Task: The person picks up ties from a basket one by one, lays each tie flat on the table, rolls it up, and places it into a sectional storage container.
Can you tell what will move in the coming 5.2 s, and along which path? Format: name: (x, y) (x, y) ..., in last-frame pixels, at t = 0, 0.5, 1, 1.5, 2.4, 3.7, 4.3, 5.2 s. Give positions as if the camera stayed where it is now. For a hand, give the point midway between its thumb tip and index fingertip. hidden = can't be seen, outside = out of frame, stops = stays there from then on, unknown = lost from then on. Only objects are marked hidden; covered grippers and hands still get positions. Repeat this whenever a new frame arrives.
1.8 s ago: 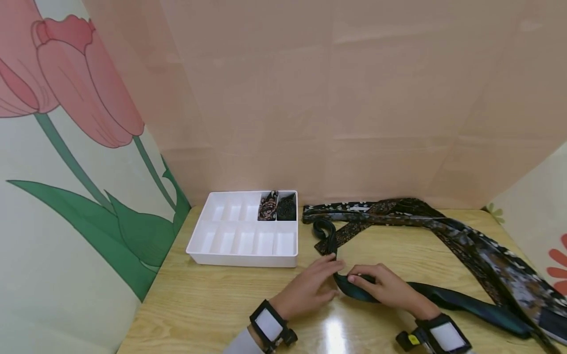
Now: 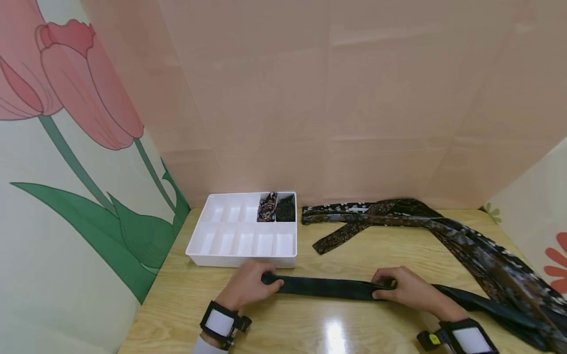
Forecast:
green and navy striped tie: (356, 289) (357, 287) (357, 284) (359, 286) (363, 288) (368, 289) stops
left hand: (295, 282) (275, 280) (254, 275) (235, 272) (228, 271) (236, 270) (241, 273) (256, 272)
right hand: (385, 292) (401, 288) (431, 284) (450, 289) (466, 293) (324, 292) (317, 293) (268, 288)

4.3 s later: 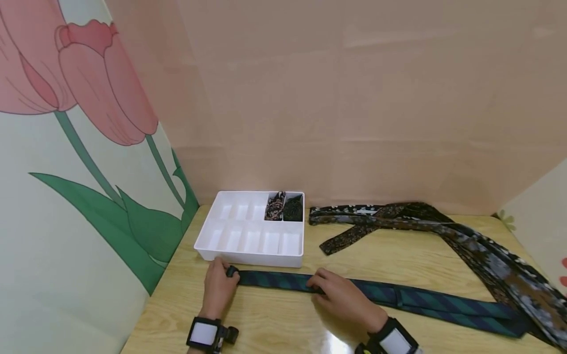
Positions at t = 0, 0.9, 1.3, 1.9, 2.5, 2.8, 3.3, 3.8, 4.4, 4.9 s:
left hand: (247, 270) (262, 270) (270, 278) (271, 279) (272, 283) (275, 284) (283, 287) (289, 289) (293, 289) (291, 285)
right hand: (323, 293) (274, 286) (273, 286) (276, 284) (276, 281) (280, 283) (283, 285) (291, 288) (299, 289) (304, 283)

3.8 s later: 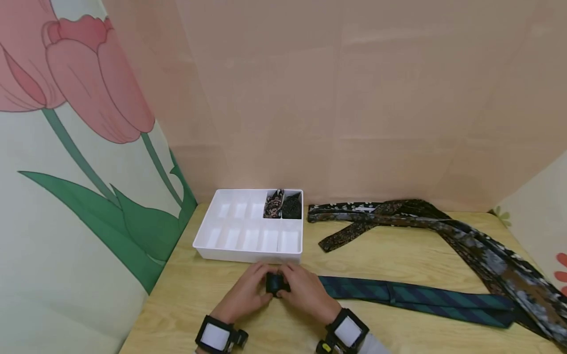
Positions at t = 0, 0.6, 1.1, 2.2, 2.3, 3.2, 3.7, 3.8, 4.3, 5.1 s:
green and navy striped tie: (383, 291) (380, 291) (380, 291) (379, 292) (378, 293) (373, 294) (371, 294) (369, 295) stops
left hand: (289, 286) (293, 287) (290, 283) (300, 287) (300, 289) (304, 290) (310, 293) (311, 294) (315, 294) (318, 295)
right hand: (291, 286) (298, 287) (303, 281) (299, 287) (299, 287) (307, 289) (311, 290) (311, 290) (314, 291) (317, 293)

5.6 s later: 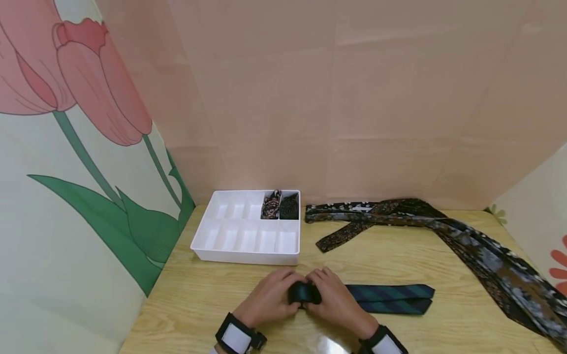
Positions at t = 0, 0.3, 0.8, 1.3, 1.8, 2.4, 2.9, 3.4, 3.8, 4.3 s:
green and navy striped tie: (363, 297) (364, 297) (306, 296) (307, 298) (311, 298) (313, 299) (314, 302) (317, 301) stops
left hand: (317, 296) (319, 297) (321, 298) (324, 300) (325, 300) (329, 302) (332, 303) stops
right hand: (317, 294) (318, 295) (320, 296) (321, 298) (324, 299) (326, 299) (328, 300) stops

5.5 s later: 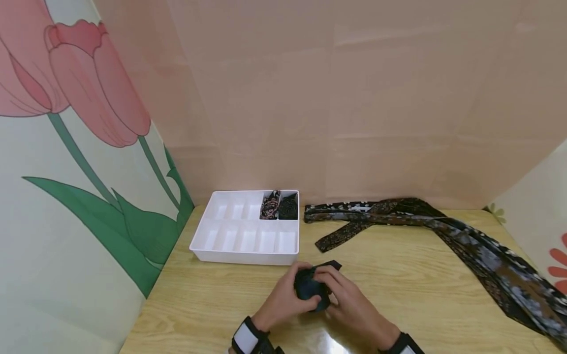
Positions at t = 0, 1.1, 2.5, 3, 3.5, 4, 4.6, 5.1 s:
green and navy striped tie: (311, 285) (304, 288) (249, 199) (252, 196) (251, 197) (251, 197) (252, 199) (254, 201)
left hand: (332, 278) (326, 287) (266, 198) (268, 196) (266, 198) (266, 198) (267, 200) (269, 203)
right hand: (329, 292) (331, 282) (309, 247) stops

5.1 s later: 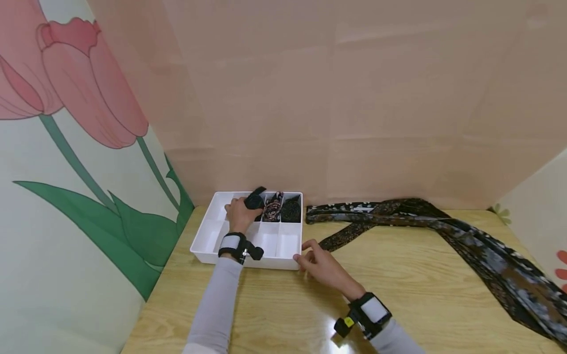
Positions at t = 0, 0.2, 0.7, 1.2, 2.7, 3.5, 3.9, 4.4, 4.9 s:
brown tie with blue-grey flowers: (470, 239) (470, 239) (470, 239) (470, 239) (472, 240) (445, 279) (435, 287) (382, 294) (371, 290)
left hand: (269, 204) (270, 205) (278, 205) (281, 211) (320, 285) (340, 293) (345, 310) (300, 295) (262, 284)
right hand: (311, 252) (311, 252) (311, 252) (313, 253) (399, 227) (364, 296) (367, 304) (435, 286) (460, 289)

